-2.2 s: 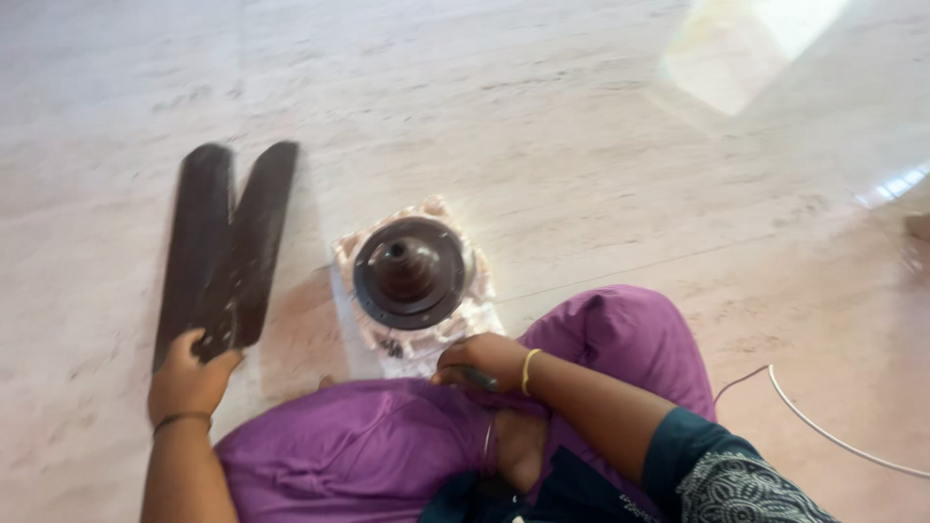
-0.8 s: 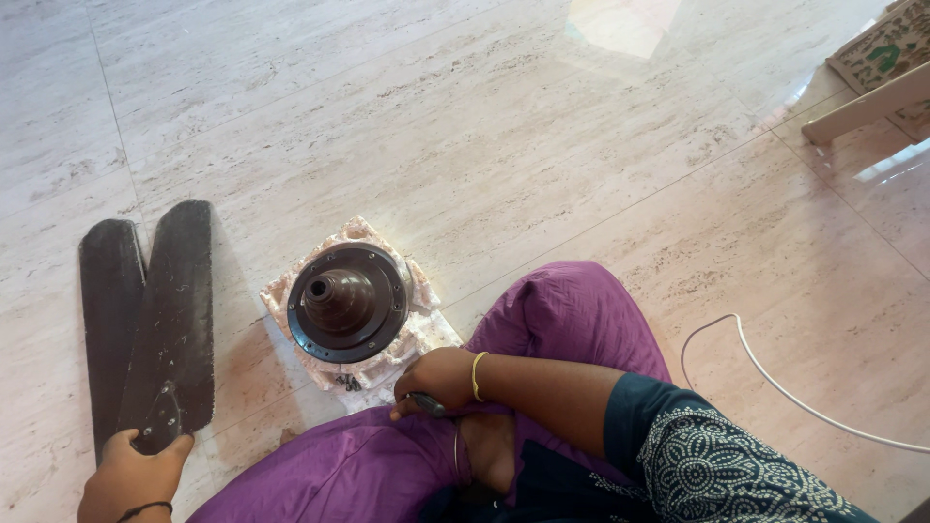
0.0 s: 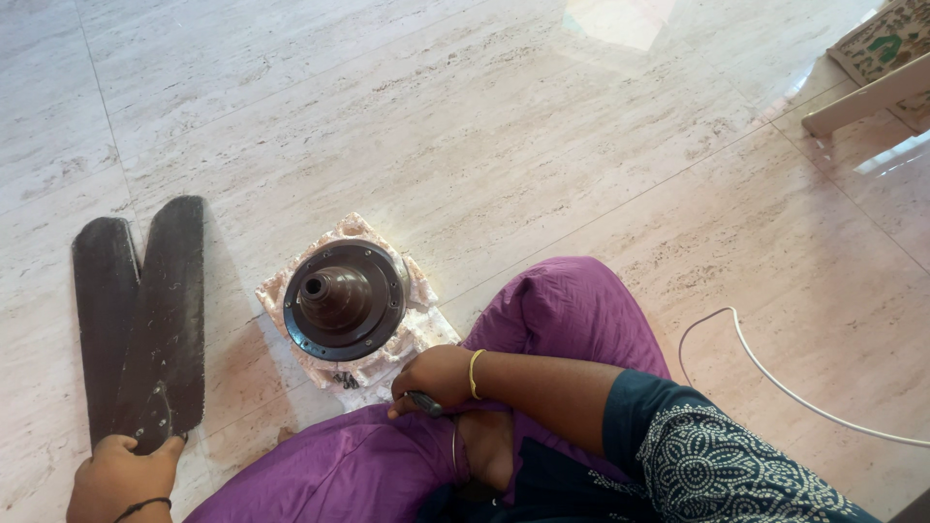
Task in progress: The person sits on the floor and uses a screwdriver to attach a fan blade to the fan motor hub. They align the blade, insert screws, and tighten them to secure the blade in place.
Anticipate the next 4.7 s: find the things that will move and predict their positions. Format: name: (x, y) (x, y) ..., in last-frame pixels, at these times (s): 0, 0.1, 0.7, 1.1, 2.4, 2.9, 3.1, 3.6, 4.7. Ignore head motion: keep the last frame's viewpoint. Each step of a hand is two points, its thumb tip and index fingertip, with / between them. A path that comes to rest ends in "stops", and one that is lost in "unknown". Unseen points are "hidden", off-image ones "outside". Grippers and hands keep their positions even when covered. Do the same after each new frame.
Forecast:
dark brown fan blade: (167, 320) (169, 319) (167, 315) (176, 321) (35, 378) (78, 364) stops
left hand: (182, 446)/(126, 448) (185, 445)/(129, 451) (186, 446)/(127, 458) (189, 448)/(110, 454) (108, 515)/(28, 519) (122, 503)/(50, 496) (123, 501)/(52, 494) (134, 494)/(54, 491) (153, 480)/(59, 491)
right hand: (395, 419)/(405, 405) (396, 419)/(406, 405) (395, 418)/(405, 405) (398, 419)/(408, 407) (378, 420)/(386, 414) (374, 409)/(392, 411) (373, 410)/(393, 413) (373, 412)/(390, 417) (368, 413)/(383, 418)

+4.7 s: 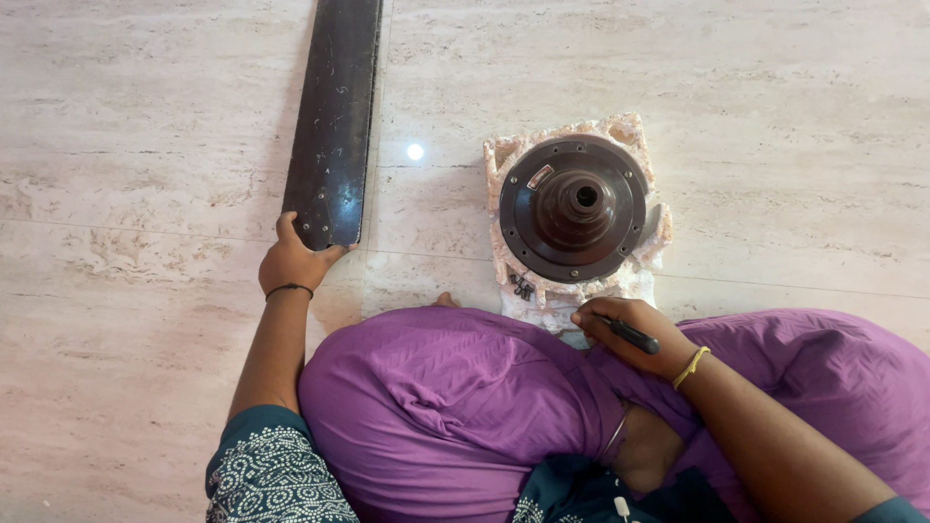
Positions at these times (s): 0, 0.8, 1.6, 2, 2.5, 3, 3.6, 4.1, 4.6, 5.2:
left hand: (355, 250)/(290, 216) (361, 257)/(288, 223) (366, 200)/(287, 169) (379, 199)/(296, 154) (368, 200)/(295, 152) (367, 202)/(297, 158) stops

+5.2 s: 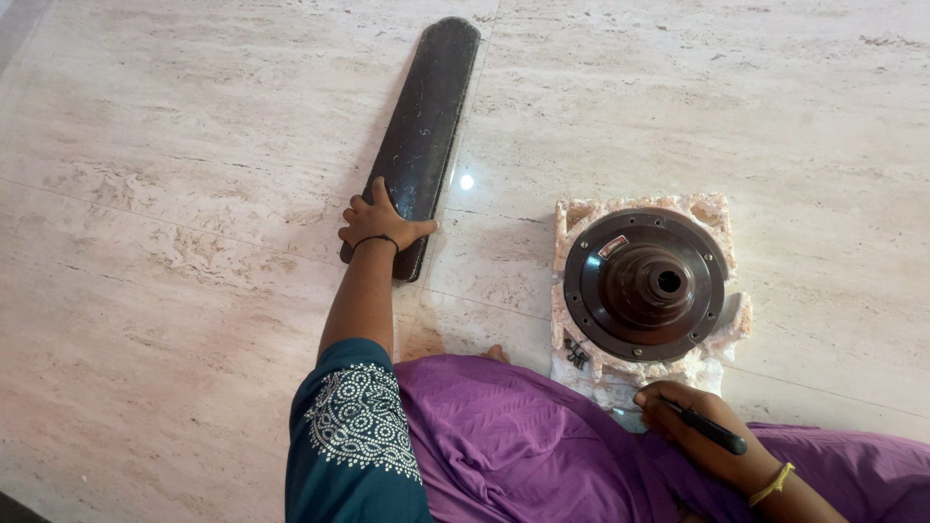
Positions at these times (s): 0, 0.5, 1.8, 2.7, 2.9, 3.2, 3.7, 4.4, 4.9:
black-handled screwdriver: (706, 427) (709, 428) (710, 430) (710, 430) (710, 430) (712, 430) (714, 431) (705, 426) (731, 407)
left hand: (435, 231)/(378, 180) (437, 229)/(378, 178) (437, 231)/(377, 178) (435, 233)/(379, 178) (434, 233)/(379, 179) (437, 231)/(378, 181) (434, 231)/(379, 185) (444, 230)/(373, 178) (428, 264)/(363, 199)
right hand: (638, 398)/(641, 414) (648, 402)/(640, 404) (652, 406)/(642, 403) (653, 406)/(642, 405) (654, 406)/(643, 403) (654, 406)/(644, 403) (655, 405)/(645, 405) (647, 408)/(643, 398) (679, 385)/(682, 383)

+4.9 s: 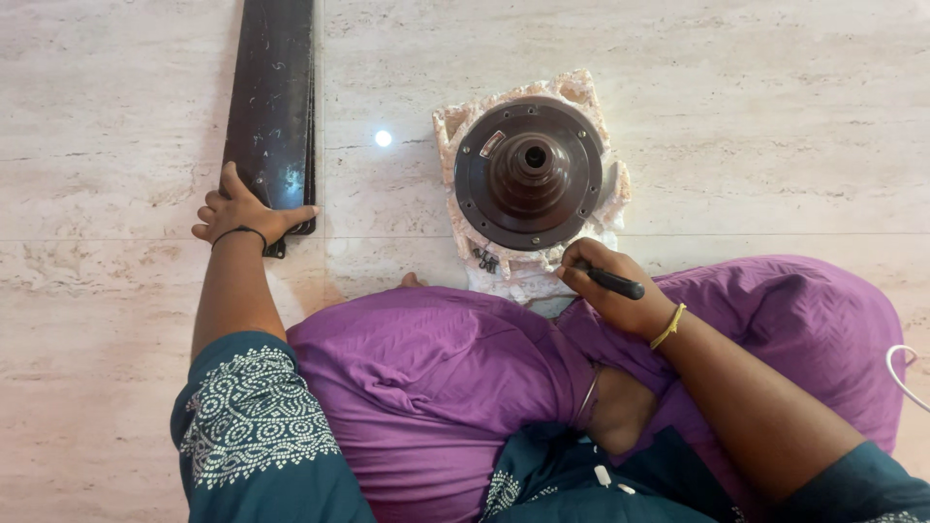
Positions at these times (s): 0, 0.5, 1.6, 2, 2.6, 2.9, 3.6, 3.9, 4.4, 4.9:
dark brown fan blade: (270, 90) (257, 94) (372, 147) (378, 149) (333, 4) (317, 23) (301, 96) (278, 113) (274, 113) (297, 109)
black-handled screwdriver: (609, 280) (602, 271) (539, 272) (541, 273) (534, 257) (532, 245) (524, 218) (542, 220) (681, 153) (652, 134)
round brown fan motor hub: (527, 173) (527, 173) (540, 163) (534, 166) (533, 154) (528, 146) (518, 113) stops
white foam packing base: (530, 193) (530, 193) (542, 183) (538, 185) (537, 181) (532, 173) (524, 141) stops
small white foam piece: (615, 190) (615, 190) (615, 190) (615, 190) (615, 190) (615, 190) (615, 190) (615, 190) (648, 172) (630, 159)
left hand: (316, 220)/(226, 164) (306, 190)/(214, 156) (414, 232)/(364, 156) (408, 229)/(369, 161) (400, 218)/(377, 159) (394, 226)/(371, 171) (374, 205)/(360, 178) (372, 189)/(348, 174) (356, 188)/(328, 172) (354, 185)/(332, 167)
right hand: (563, 273)/(568, 272) (561, 268)/(567, 264) (565, 271)/(532, 236) (567, 270)/(534, 238) (563, 256)/(527, 225) (566, 251)/(527, 220) (555, 222)/(518, 191) (557, 224)/(541, 183) (644, 168)/(665, 160) (633, 163)/(651, 141)

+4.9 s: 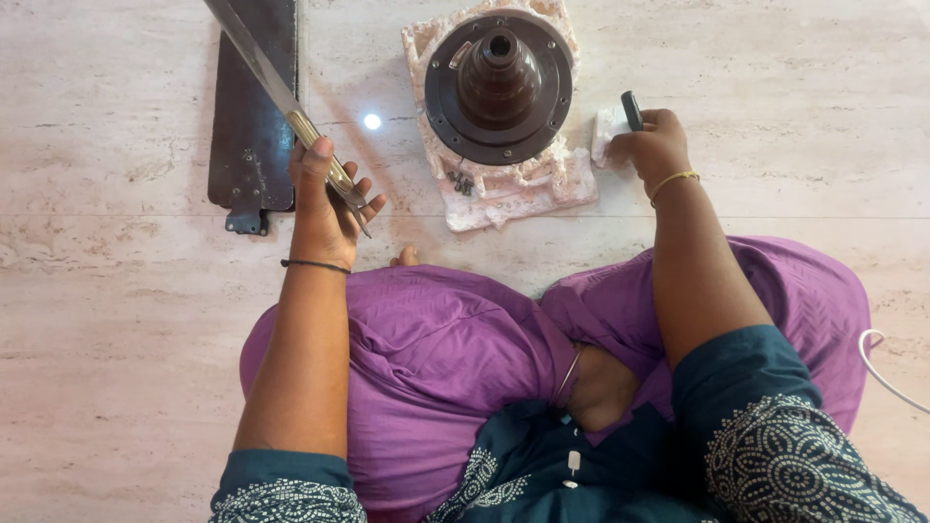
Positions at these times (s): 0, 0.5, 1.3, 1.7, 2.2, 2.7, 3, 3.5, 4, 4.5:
dark brown fan blade: (264, 70) (266, 80) (266, 79) (270, 78) (277, 77) (279, 77) (283, 75) (274, 89) (234, 161) (334, 215)
black-handled screwdriver: (632, 113) (634, 92) (622, 124) (586, 150) (630, 93) (603, 104) (604, 102) (574, 150) (520, 183) (555, 156)
small white foam piece: (609, 137) (599, 115) (582, 108) (582, 108) (582, 98) (580, 100) (580, 102) (597, 102) stops
left hand: (322, 149)/(305, 137) (307, 146)/(324, 142) (310, 141)/(323, 140) (317, 141)/(311, 132) (318, 143)/(320, 134) (317, 141)/(329, 142) (320, 144)/(325, 138) (366, 144)/(310, 152) (486, 195)/(359, 171) (441, 259)/(453, 148)
right hand: (613, 143)/(631, 121) (604, 121)/(619, 111) (601, 169)/(613, 143) (574, 211)/(596, 170) (592, 114)/(619, 104) (589, 121)/(598, 101) (597, 129)/(601, 102) (537, 163)/(540, 147) (492, 188)/(483, 181) (524, 160)/(529, 169)

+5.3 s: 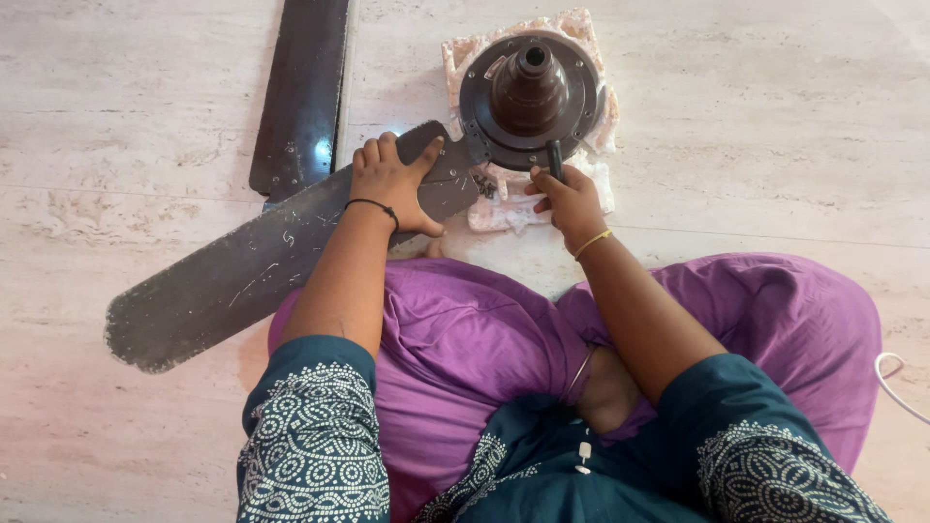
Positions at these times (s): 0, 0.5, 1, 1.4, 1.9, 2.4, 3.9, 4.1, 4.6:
dark brown fan blade: (288, 247) (305, 245) (319, 246) (320, 247) (318, 243) (319, 244) (319, 236) stops
black-handled screwdriver: (555, 163) (529, 182) (534, 177) (534, 178) (534, 178) (532, 180) (569, 155) (557, 162) (551, 171)
right hand: (536, 171)/(533, 175) (522, 195)/(526, 193) (525, 190)/(528, 185) (526, 195)/(530, 183) (526, 197)/(528, 184) (526, 198)/(528, 185) (571, 159)/(585, 135) (552, 169)/(553, 148) (549, 173)/(545, 148)

